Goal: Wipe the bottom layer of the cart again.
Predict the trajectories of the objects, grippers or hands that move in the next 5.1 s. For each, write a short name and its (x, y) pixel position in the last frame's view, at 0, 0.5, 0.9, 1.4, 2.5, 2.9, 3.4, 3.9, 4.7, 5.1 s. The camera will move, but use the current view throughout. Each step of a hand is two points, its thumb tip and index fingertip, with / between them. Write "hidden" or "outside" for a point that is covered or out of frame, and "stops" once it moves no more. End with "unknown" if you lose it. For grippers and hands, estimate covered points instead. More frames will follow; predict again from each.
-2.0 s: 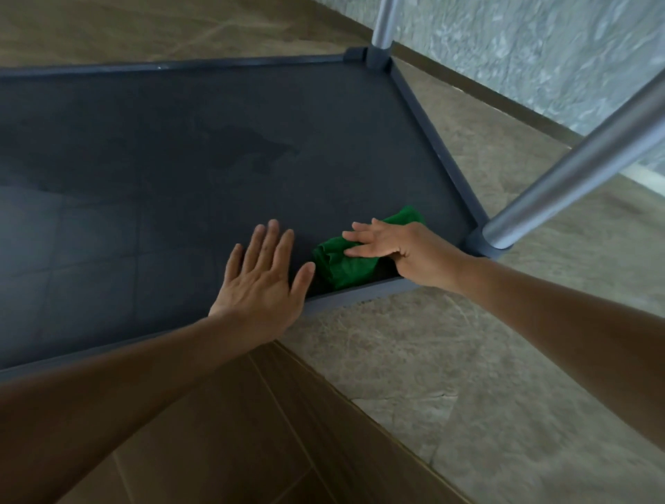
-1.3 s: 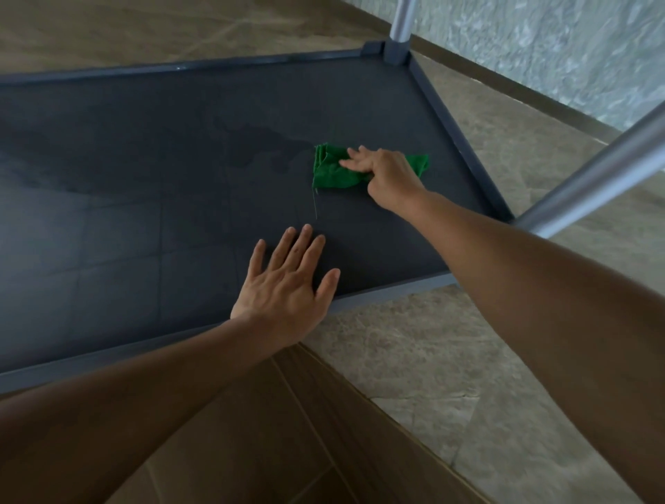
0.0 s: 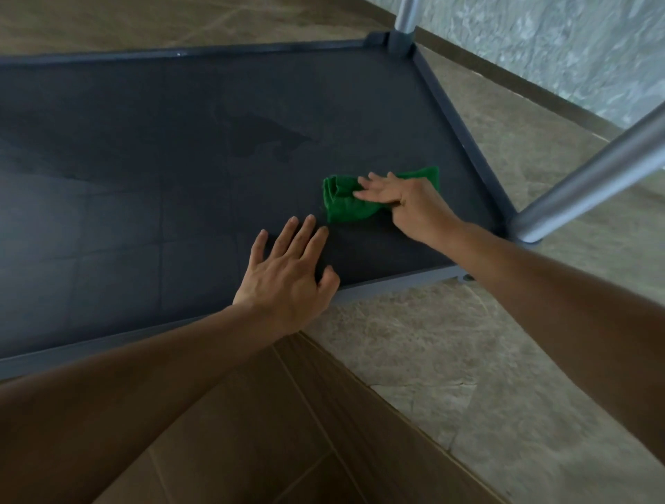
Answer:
green cleaning cloth: (376, 194) (386, 202) (379, 165) (432, 228) (414, 139) (443, 218) (421, 165) (424, 169) (417, 187) (413, 151)
left hand: (331, 261)/(324, 218) (329, 262)/(324, 216) (330, 258)/(324, 214) (356, 236)/(337, 213) (378, 247)/(360, 203) (376, 249)/(361, 205) (379, 245)/(361, 204) (380, 249)/(364, 207) (381, 251)/(363, 209) (388, 241)/(365, 205)
right hand: (404, 210)/(361, 189) (416, 205)/(375, 191) (404, 179)/(366, 161) (455, 242)/(410, 214) (427, 146)/(405, 133) (440, 236)/(422, 205) (375, 180)/(383, 147) (389, 192)/(380, 164) (375, 176)/(431, 157) (388, 154)/(416, 128)

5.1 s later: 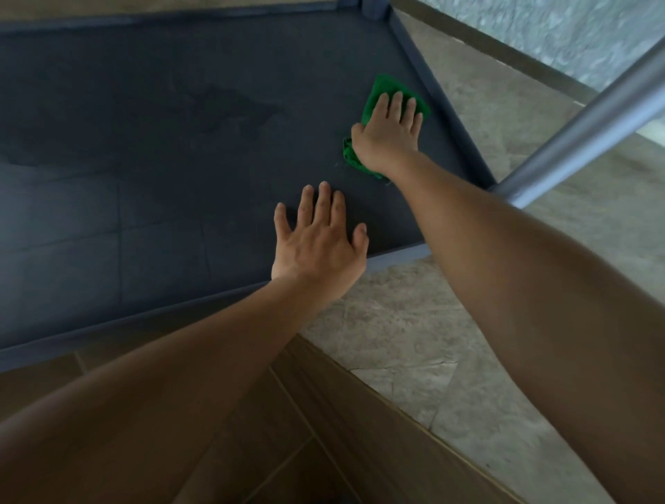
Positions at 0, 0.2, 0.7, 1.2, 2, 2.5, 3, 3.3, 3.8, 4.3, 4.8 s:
green cleaning cloth: (386, 125) (402, 160) (413, 173) (408, 134) (426, 142) (399, 190) (334, 188) (286, 130) (293, 161) (289, 194) (244, 121)
left hand: (358, 222)/(334, 185) (357, 225)/(335, 187) (356, 230)/(335, 188) (355, 230)/(336, 187) (357, 231)/(337, 187) (352, 232)/(335, 188) (297, 241)/(277, 194) (297, 236)/(275, 187) (283, 229)/(261, 184) (253, 239)/(239, 196) (257, 238)/(242, 195)
right hand: (359, 129)/(389, 100) (381, 174)/(403, 135) (377, 175)/(411, 139) (391, 138)/(407, 106) (404, 140)/(429, 112) (384, 195)/(392, 159) (320, 192)/(314, 154) (273, 133)/(275, 102) (281, 173)/(279, 136) (277, 200)/(274, 163) (228, 124)/(233, 93)

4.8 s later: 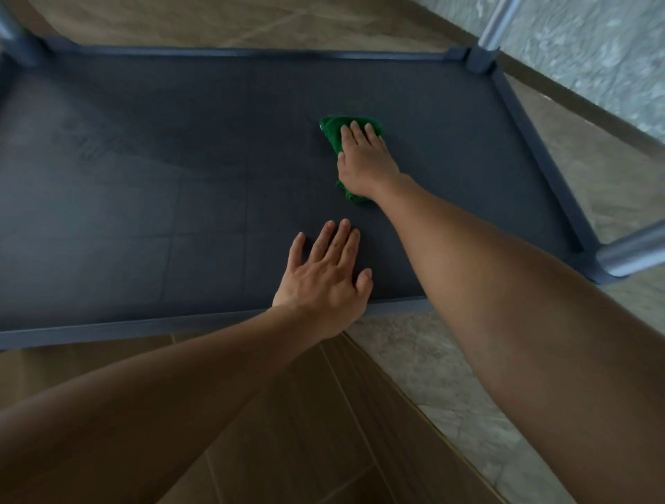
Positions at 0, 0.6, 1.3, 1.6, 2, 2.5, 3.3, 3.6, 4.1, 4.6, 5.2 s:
green cleaning cloth: (354, 153) (370, 229) (326, 164) (332, 195) (329, 243) (304, 174) (305, 236) (290, 242) (273, 167) (261, 237) (256, 167)
left hand: (366, 262)/(354, 220) (325, 256)/(320, 215) (316, 256)/(315, 216) (309, 257)/(303, 217) (293, 262)/(288, 216) (287, 261)/(284, 213) (214, 266)/(217, 227) (214, 267)/(216, 228) (216, 268)/(216, 229) (212, 267)/(217, 230) (221, 269)/(220, 229)
right hand: (343, 154)/(349, 128) (359, 235)/(363, 198) (315, 165)/(321, 137) (320, 204)/(327, 169) (315, 250)/(319, 210) (294, 179)/(298, 148) (292, 242)/(294, 202) (281, 254)/(278, 215) (260, 171)/(264, 140) (244, 255)/(247, 211) (236, 167)/(244, 139)

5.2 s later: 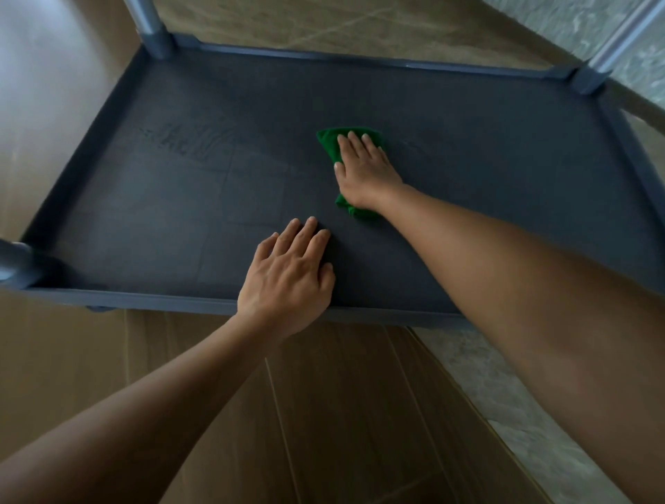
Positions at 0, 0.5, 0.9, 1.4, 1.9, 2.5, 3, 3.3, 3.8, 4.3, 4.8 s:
green cleaning cloth: (353, 166) (354, 237) (355, 238) (319, 241) (300, 172) (249, 223) (241, 226) (231, 154) (196, 201) (166, 205) (132, 178)
left hand: (330, 258)/(325, 221) (322, 255)/(324, 224) (313, 262)/(308, 234) (255, 261)/(266, 213) (260, 247)/(253, 203) (240, 225)/(229, 190) (181, 224)/(176, 193) (177, 221)/(170, 188) (154, 213)/(148, 183) (120, 211)/(106, 181) (106, 209)/(99, 175)
right hand: (338, 164)/(345, 138) (339, 253)/(340, 210) (339, 252)/(339, 209) (316, 255)/(299, 225) (292, 167)/(288, 144) (247, 244)/(231, 210) (238, 234)/(221, 204) (220, 148)/(218, 123) (190, 222)/(175, 193) (160, 214)/(141, 187) (118, 190)/(105, 161)

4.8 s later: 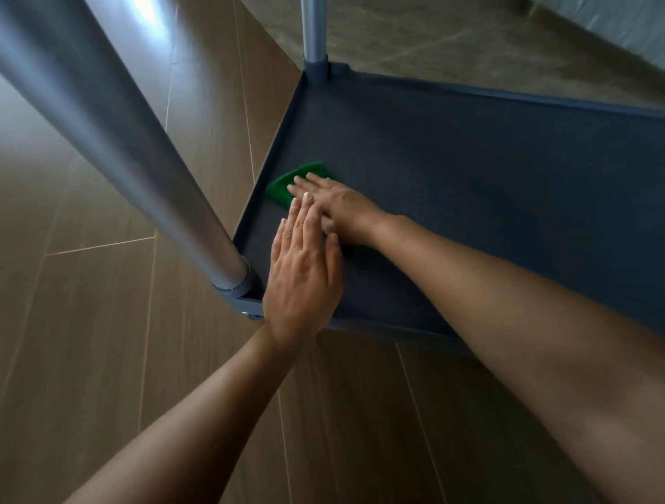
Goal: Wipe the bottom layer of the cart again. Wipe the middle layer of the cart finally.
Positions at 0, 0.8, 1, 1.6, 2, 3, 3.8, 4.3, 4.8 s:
green cleaning cloth: (314, 200) (457, 273) (552, 272) outside outside hidden hidden hidden hidden
left hand: (327, 233)/(312, 198) (424, 233)/(406, 205) (490, 241)/(466, 217) outside outside unknown
right hand: (304, 211)/(290, 182) (473, 280)/(448, 248) (568, 277)/(550, 241) outside unknown

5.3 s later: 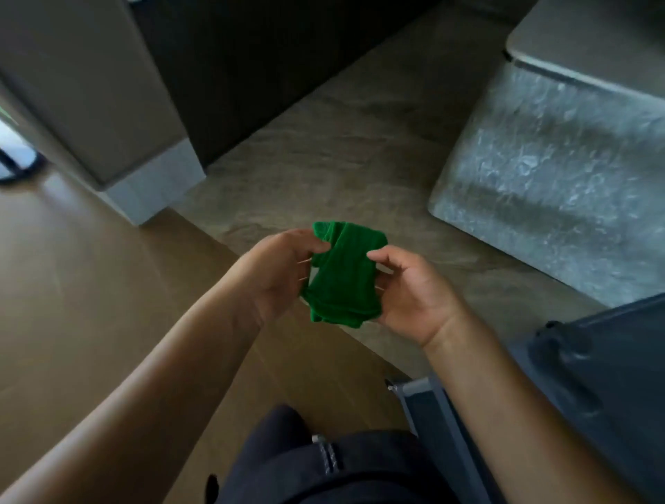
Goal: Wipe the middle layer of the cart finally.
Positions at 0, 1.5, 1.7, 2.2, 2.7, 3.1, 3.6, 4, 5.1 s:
green cleaning cloth: (344, 273) (612, 144) (624, 154) (611, 225) (550, 287) (538, 313) (518, 339) (486, 358) (437, 397)
left hand: (327, 250)/(343, 242) (624, 135)/(643, 135) (639, 146)/(652, 155) (618, 217)/(630, 229) (556, 282)/(567, 291) (543, 309)/(551, 321) (518, 332)/(533, 352) (486, 350)/(501, 374) (460, 388)/(468, 401)
right hand: (364, 260)/(352, 252) (625, 151)/(624, 151) (636, 161)/(634, 161) (624, 229)/(615, 233) (555, 291)/(554, 293) (538, 317)/(540, 317) (519, 344)/(520, 343) (486, 365)/(489, 364) (428, 390)/(447, 405)

